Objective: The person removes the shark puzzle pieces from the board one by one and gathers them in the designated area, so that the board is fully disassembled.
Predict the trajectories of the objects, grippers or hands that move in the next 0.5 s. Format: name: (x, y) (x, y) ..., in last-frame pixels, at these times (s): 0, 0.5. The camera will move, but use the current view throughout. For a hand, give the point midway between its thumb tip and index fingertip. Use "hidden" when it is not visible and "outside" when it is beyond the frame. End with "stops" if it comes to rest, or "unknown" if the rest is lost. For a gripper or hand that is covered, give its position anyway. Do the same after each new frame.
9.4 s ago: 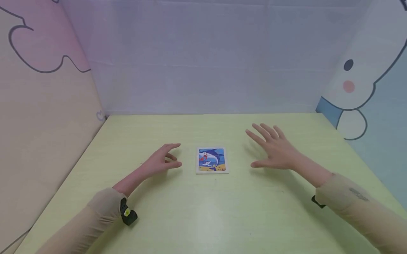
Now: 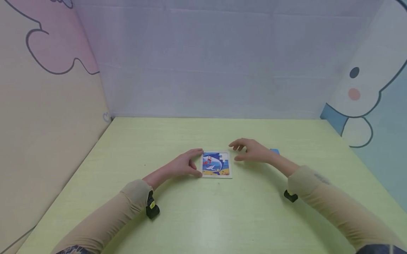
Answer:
right hand: (231, 153) (220, 158)

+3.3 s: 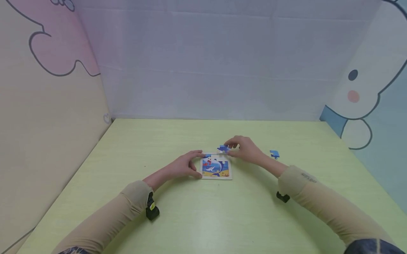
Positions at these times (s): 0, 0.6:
dark blue edge puzzle piece: (223, 149) (239, 150)
right hand: (225, 150) (240, 150)

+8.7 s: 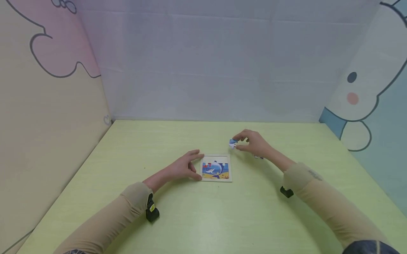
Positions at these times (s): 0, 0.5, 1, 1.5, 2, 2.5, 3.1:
blue and white corner puzzle piece: (233, 144) (239, 149) (242, 153) stops
right hand: (233, 144) (240, 149) (243, 152) (244, 153) (244, 154) (244, 155) (234, 154)

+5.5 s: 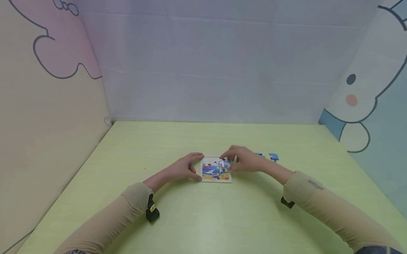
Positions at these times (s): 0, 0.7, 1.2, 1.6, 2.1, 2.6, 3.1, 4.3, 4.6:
blue shark-body puzzle piece: (225, 164) (237, 161) (252, 159) (264, 159) (274, 162) (277, 169) stops
right hand: (224, 164) (235, 161) (250, 159) (263, 158) (273, 162) (276, 169) (276, 170) (276, 168) (273, 167)

